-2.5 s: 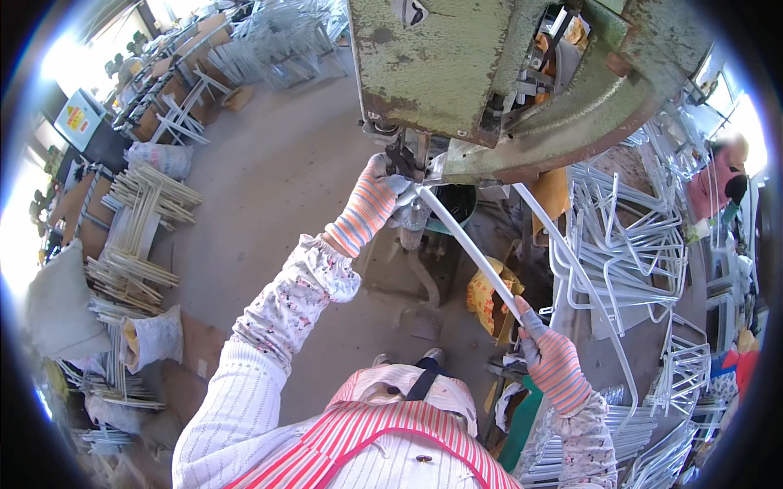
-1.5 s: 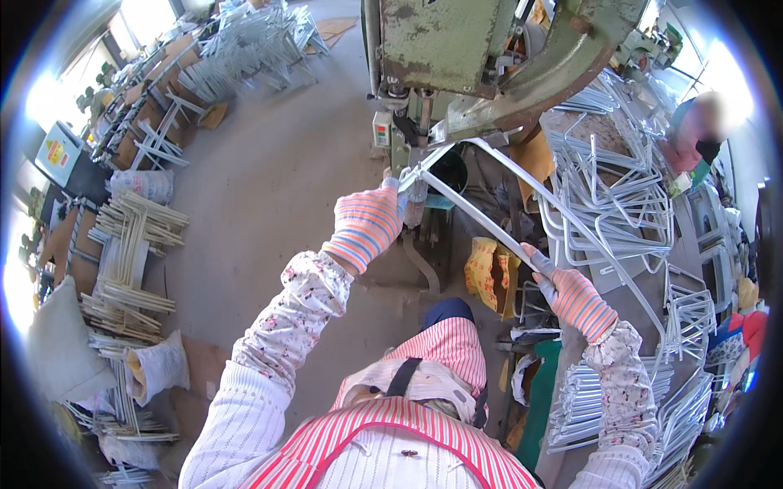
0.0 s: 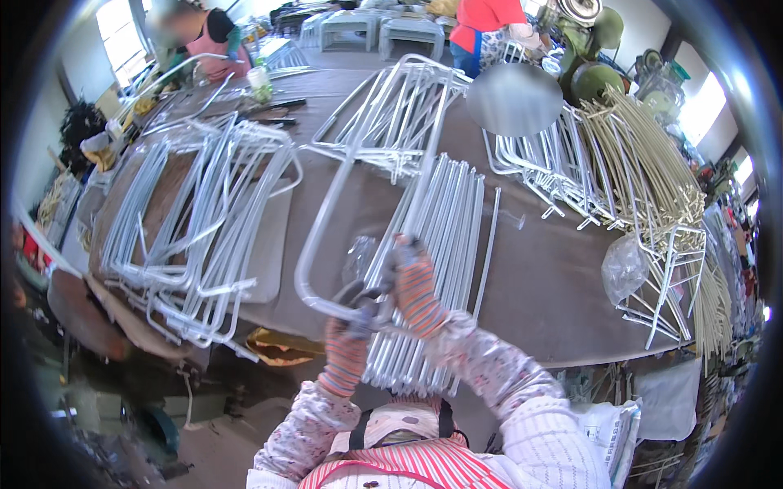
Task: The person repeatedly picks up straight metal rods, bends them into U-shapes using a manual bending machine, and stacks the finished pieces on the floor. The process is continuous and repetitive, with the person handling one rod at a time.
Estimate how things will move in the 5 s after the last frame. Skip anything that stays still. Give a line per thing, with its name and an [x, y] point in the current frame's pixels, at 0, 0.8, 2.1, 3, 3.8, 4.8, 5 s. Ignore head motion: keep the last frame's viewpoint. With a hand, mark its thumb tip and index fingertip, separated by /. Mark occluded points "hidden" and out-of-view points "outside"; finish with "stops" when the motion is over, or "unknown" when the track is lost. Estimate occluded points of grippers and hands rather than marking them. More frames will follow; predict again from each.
silver U-shaped frame with attached crossbar: [373, 177] [376, 124] [376, 124] [376, 124] [376, 124] hidden hidden
silver U-shaped tube: hidden hidden hidden [297, 228] [258, 272] outside outside
straight silver rod: [488, 263] [488, 263] [492, 277] [508, 288] [505, 288] [156, 454] [156, 454]
silver U-shaped tube: hidden [253, 214] [205, 179] [240, 165] [240, 165] hidden hidden
left hand: [359, 311]/[354, 293] [229, 273]/[221, 276] [188, 228]/[184, 227] [281, 260]/[280, 251] [257, 344]/[251, 336] outside outside
right hand: [401, 236]/[393, 237] [557, 184]/[562, 175] [497, 279]/[506, 272] [515, 278]/[521, 273] [489, 271]/[482, 266] [139, 451]/[146, 453] [137, 451]/[144, 452]

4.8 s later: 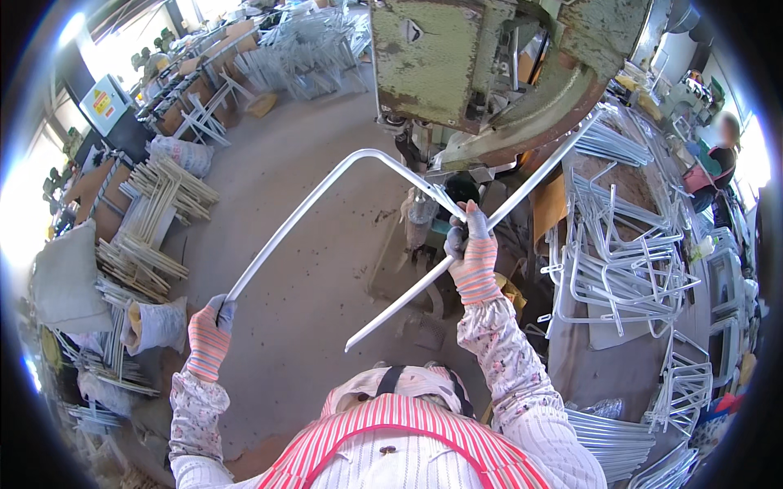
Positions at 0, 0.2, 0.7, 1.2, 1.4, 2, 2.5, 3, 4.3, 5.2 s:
silver U-shaped tube: [279, 235] [279, 231] [266, 246] [261, 272] [255, 276] [257, 271] [238, 293] [236, 263] [260, 234] [577, 257]
straight silver rod: [475, 232] [470, 229] [460, 256] [384, 298] [318, 309] [315, 304] [278, 337] [281, 324] [299, 318] [504, 272]
left hand: [229, 305]/[229, 301] [225, 300]/[226, 296] [226, 294]/[225, 292] [259, 381]/[261, 368] [225, 401]/[224, 397] [223, 397]/[237, 423] [167, 423]/[177, 418] [153, 400]/[167, 396] [131, 351]/[140, 359] [402, 172]/[408, 158]
right hand: [473, 205]/[461, 207] [468, 197]/[459, 202] [474, 214]/[469, 225] [361, 349]/[355, 338] [334, 306]/[326, 289] [339, 297]/[344, 278] [334, 286]/[344, 265] [333, 279]/[345, 258] [305, 329]/[328, 306] [539, 331]/[535, 297]

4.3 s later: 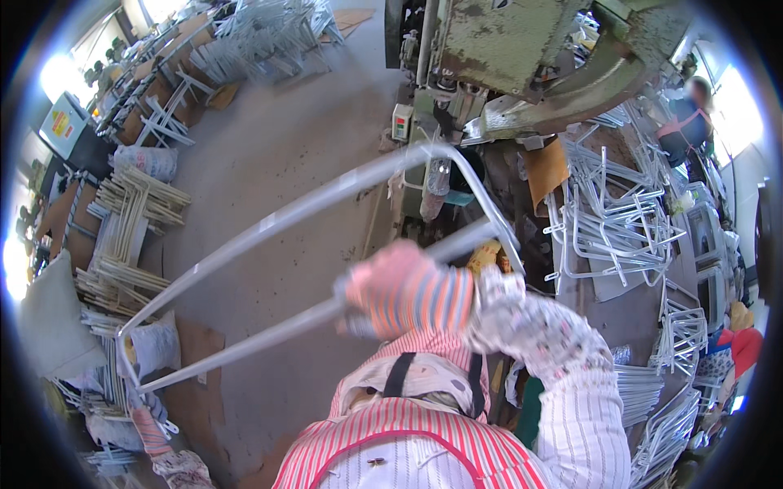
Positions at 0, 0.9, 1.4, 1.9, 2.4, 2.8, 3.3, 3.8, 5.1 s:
silver U-shaped tube: [263, 229] [590, 222] [588, 227] [561, 188] [575, 215] [584, 236] [591, 249] [626, 312] [694, 320]
straight silver rod: [318, 314] [531, 234] [530, 244] [540, 231] [524, 243] [534, 263] [537, 266] [602, 380] [692, 350]
left hand: [138, 391]/[149, 396] [418, 144]/[422, 129] [426, 153]/[427, 155] [434, 175]/[419, 179] [423, 192]/[409, 190] [428, 190]/[417, 187] [420, 187]/[411, 190] [499, 308]/[499, 307] [643, 240]/[639, 223]
right hand: [347, 327]/[364, 297] [566, 289]/[561, 257] [571, 293]/[564, 264] [569, 286]/[564, 261] [561, 293]/[556, 266] [559, 307]/[557, 276] [554, 313]/[551, 283] [601, 382]/[614, 370] [613, 444]/[621, 446]

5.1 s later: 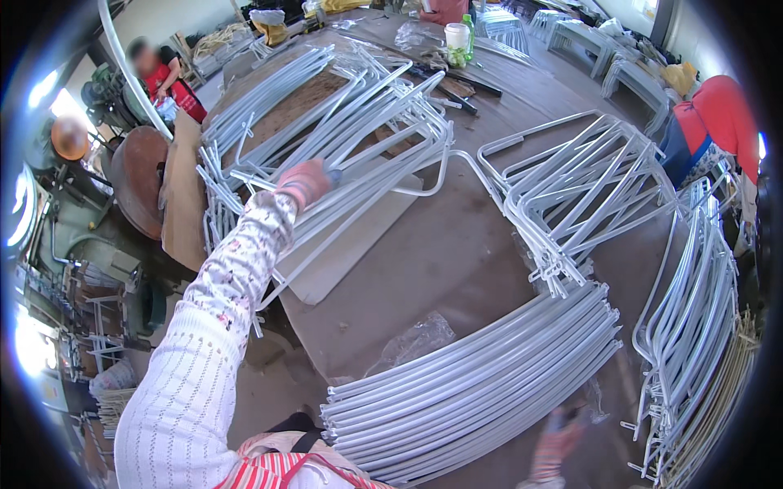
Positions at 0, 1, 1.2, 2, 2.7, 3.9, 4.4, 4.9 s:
silver U-shaped tube: [367, 132] [128, 80] [41, 179] [109, 405] [107, 395] [101, 397] [106, 403] [109, 385]
straight silver rod: [526, 425] [528, 444] outside [126, 359] [134, 362] [122, 404] [125, 426] [134, 399]
right hand: [581, 412]/[602, 404] [550, 420]/[548, 422] [537, 476]/[522, 481] [123, 322]/[125, 325] [123, 318]/[126, 321] [124, 394]/[124, 380] [121, 386]/[119, 374] [119, 389]/[120, 375]

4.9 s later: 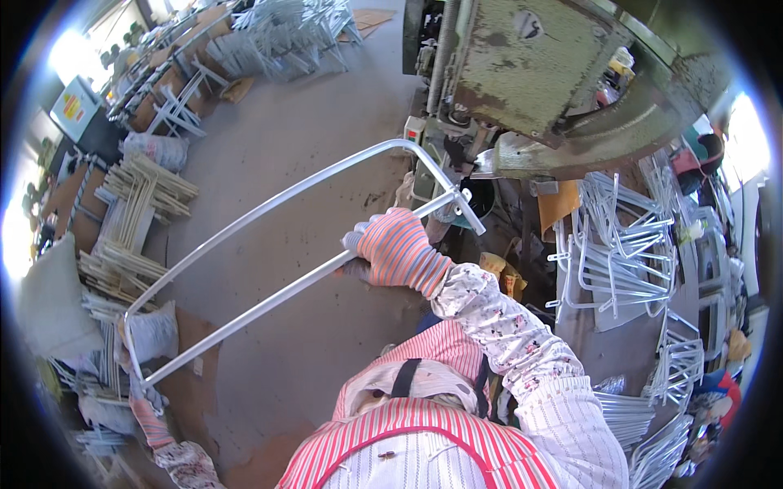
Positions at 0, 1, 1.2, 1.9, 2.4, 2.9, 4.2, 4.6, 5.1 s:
silver U-shaped tube: [251, 216] [402, 273] [547, 296] [588, 251] [591, 257] [583, 258] [589, 254] [589, 260] [564, 270]
straight silver rod: [312, 278] [379, 387] [490, 371] [529, 270] [528, 271] [520, 274] [531, 275] [527, 278] [526, 315]
left hand: [130, 376]/[144, 383] [193, 348]/[192, 331] [370, 267]/[379, 261] [438, 167]/[427, 160] [431, 160]/[425, 152] [432, 173]/[416, 170] [434, 212]/[416, 212] [428, 216]/[412, 216] [420, 198]/[419, 195]
right hand: [342, 270]/[367, 251] [403, 406]/[387, 372] [493, 394]/[482, 365] [560, 312]/[555, 277] [558, 309]/[553, 273] [552, 313]/[546, 278] [551, 313]/[546, 277] [549, 318]/[544, 281] [528, 327]/[526, 296]

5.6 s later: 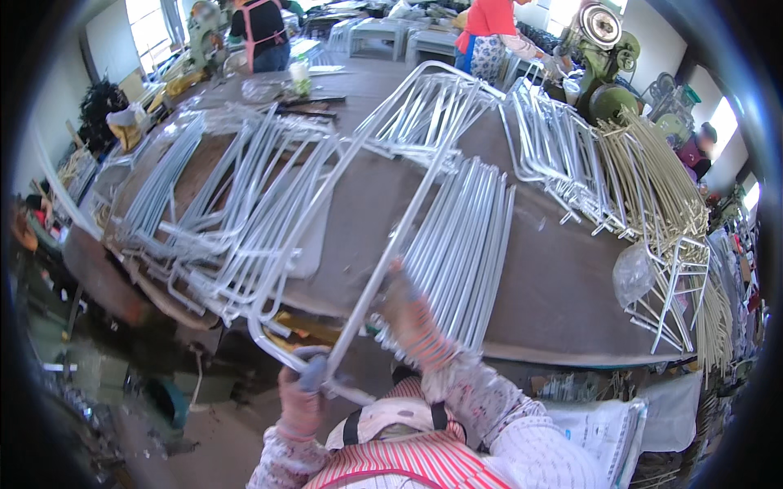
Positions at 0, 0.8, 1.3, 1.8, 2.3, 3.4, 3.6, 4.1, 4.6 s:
silver U-shaped tube: [318, 202] [408, 113] [408, 113] [408, 113] [408, 113] hidden hidden hidden hidden
straight silver rod: [398, 238] [440, 119] [440, 119] [440, 119] [440, 119] hidden hidden hidden hidden
silver U-shaped tube: hidden [293, 206] [295, 213] [283, 171] [196, 446] outside outside hidden outside
straight silver rod: hidden [508, 287] [509, 288] [514, 263] [379, 257] [201, 427] [212, 411] outside outside
left hand: [318, 361]/[321, 353] [263, 248]/[244, 241] [287, 246]/[284, 244] [282, 209]/[273, 203] outside outside outside outside outside
right hand: [383, 266]/[387, 253] [583, 162]/[585, 162] [494, 274]/[506, 265] [501, 259]/[503, 257] [330, 263]/[316, 278] [151, 429]/[156, 434] [175, 449]/[187, 459] [148, 439]/[144, 431] outside

